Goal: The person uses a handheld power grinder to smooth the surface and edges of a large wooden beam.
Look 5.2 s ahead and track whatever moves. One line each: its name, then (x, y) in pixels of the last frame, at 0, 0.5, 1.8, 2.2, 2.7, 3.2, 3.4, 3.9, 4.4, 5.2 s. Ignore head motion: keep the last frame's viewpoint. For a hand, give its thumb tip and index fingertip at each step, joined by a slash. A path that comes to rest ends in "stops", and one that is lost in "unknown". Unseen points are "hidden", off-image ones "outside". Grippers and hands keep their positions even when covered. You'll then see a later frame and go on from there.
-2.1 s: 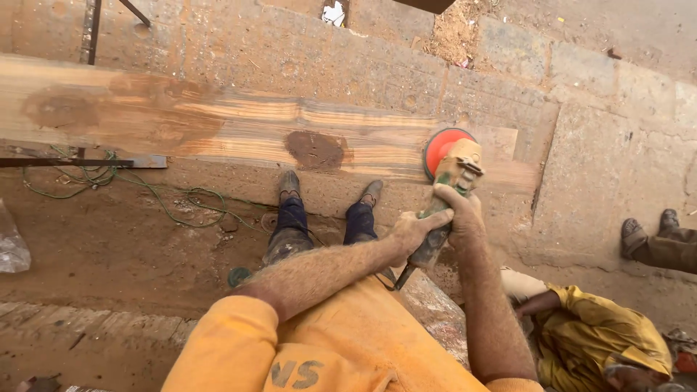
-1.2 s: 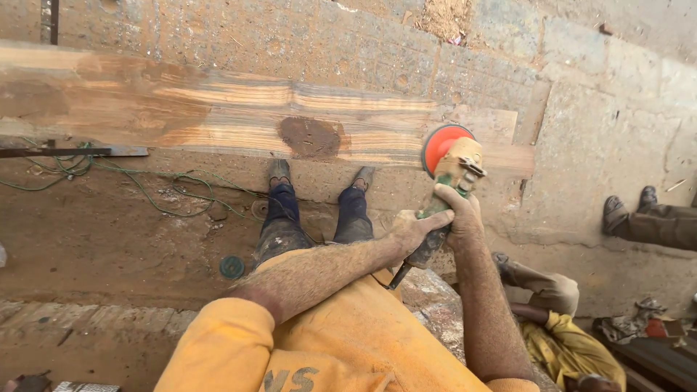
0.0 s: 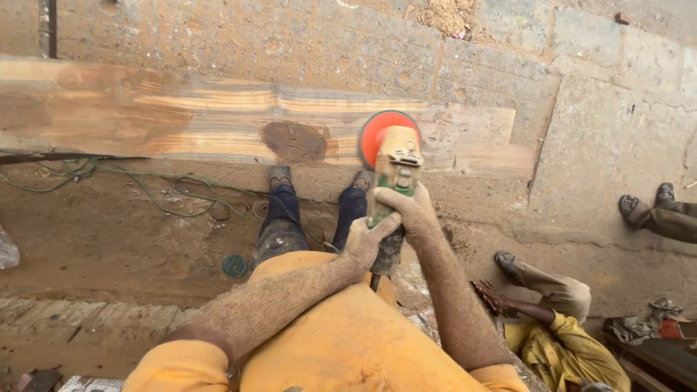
handheld power grinder with orange disc: (394, 181) (405, 174) (316, 156) (343, 165) (344, 147) (384, 170) (303, 162) (343, 163) (217, 195) (214, 213)
left hand: (398, 216)/(398, 226) (403, 209)/(404, 217) (319, 182)/(332, 187) (337, 187)/(343, 198) (345, 172)/(361, 183) (381, 199)/(382, 209) (317, 193)/(329, 196) (342, 196)/(348, 198) (228, 223)/(249, 221) (225, 241)/(248, 241)
right hand: (383, 192)/(390, 182) (390, 181)/(397, 171) (301, 168)/(325, 154) (327, 165)/(334, 155) (328, 156)/(333, 141) (367, 173)/(364, 170) (290, 179)/(298, 163) (326, 173)/(330, 161) (205, 211)/(218, 193) (205, 224)/(216, 211)

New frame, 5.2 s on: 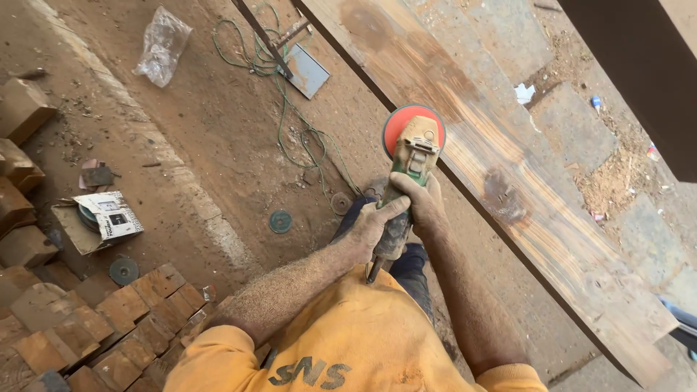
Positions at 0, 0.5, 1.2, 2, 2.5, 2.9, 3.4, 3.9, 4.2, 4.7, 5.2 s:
handheld power grinder with orange disc: (408, 174) (458, 220) (468, 218) (336, 88) (394, 149) (324, 56) (428, 180) (364, 87) (434, 162) (356, 77) (468, 197)
left hand: (406, 203)/(407, 214) (444, 256)/(440, 248) (453, 254)/(452, 257) (334, 115)/(340, 131) (375, 178)/(379, 182) (318, 86)/(327, 106) (399, 199)/(397, 205) (357, 122)/(360, 136) (406, 178)/(403, 188) (353, 111)/(357, 125) (453, 222)/(441, 231)
right hand: (400, 177)/(401, 172) (442, 231)/(440, 221) (455, 223)/(460, 211) (326, 84)/(336, 87) (384, 144)/(389, 149) (308, 55)/(327, 62) (418, 177)/(421, 178) (348, 86)/(363, 91) (426, 159)/(427, 165) (341, 75)/(359, 79) (466, 192)/(463, 193)

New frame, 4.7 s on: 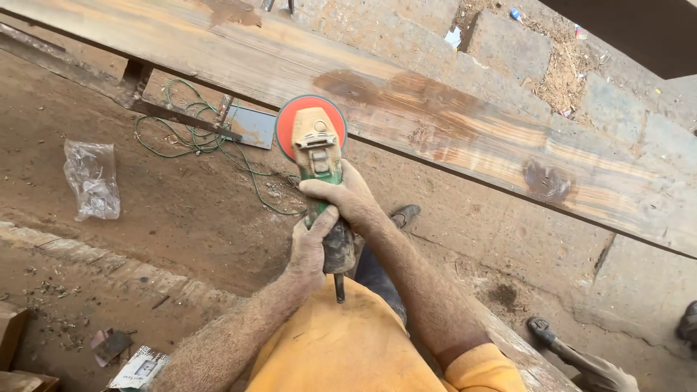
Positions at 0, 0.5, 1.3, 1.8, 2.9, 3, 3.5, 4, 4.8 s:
handheld power grinder with orange disc: (321, 174) (470, 226) (371, 194) (309, 175) (378, 197) (379, 205) (373, 205) (385, 202) (458, 213)
left hand: (338, 211)/(343, 214) (471, 262)/(459, 264) (382, 230)/(381, 235) (327, 209)/(334, 208) (386, 239)/(386, 238) (388, 239)/(387, 237) (381, 244)/(382, 243) (391, 240)/(390, 237) (460, 250)/(452, 240)
right hand: (311, 186)/(322, 169) (468, 226)/(460, 219) (362, 202)/(359, 193) (304, 183)/(306, 174) (365, 211)/(363, 203) (368, 213)/(365, 205) (362, 213)/(362, 204) (374, 209)/(375, 199) (450, 219)/(443, 211)

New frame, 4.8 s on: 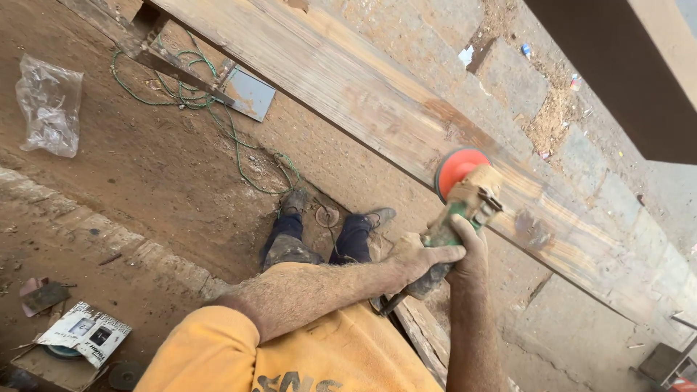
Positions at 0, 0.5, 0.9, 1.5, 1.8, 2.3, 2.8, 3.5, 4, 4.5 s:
handheld power grinder with orange disc: (458, 216) (368, 153) (446, 180) (396, 148) (374, 126) (500, 220) (352, 137) (431, 187) (418, 191) (455, 222)
left hand: (455, 252)/(444, 241) (379, 190)/(375, 197) (448, 223)/(437, 226) (401, 186)/(393, 197) (382, 168)/(378, 175) (479, 242)/(466, 244) (364, 171)/(366, 183) (428, 221)/(419, 227) (419, 231)/(412, 237) (451, 253)/(441, 256)
right hand: (453, 220)/(443, 212) (363, 158)/(362, 148) (440, 183)/(439, 171) (384, 154)/(383, 143) (362, 136)/(364, 125) (497, 215)/(486, 209) (343, 144)/(349, 134) (420, 190)/(416, 182) (406, 200)/(407, 188) (444, 221)/(440, 213)

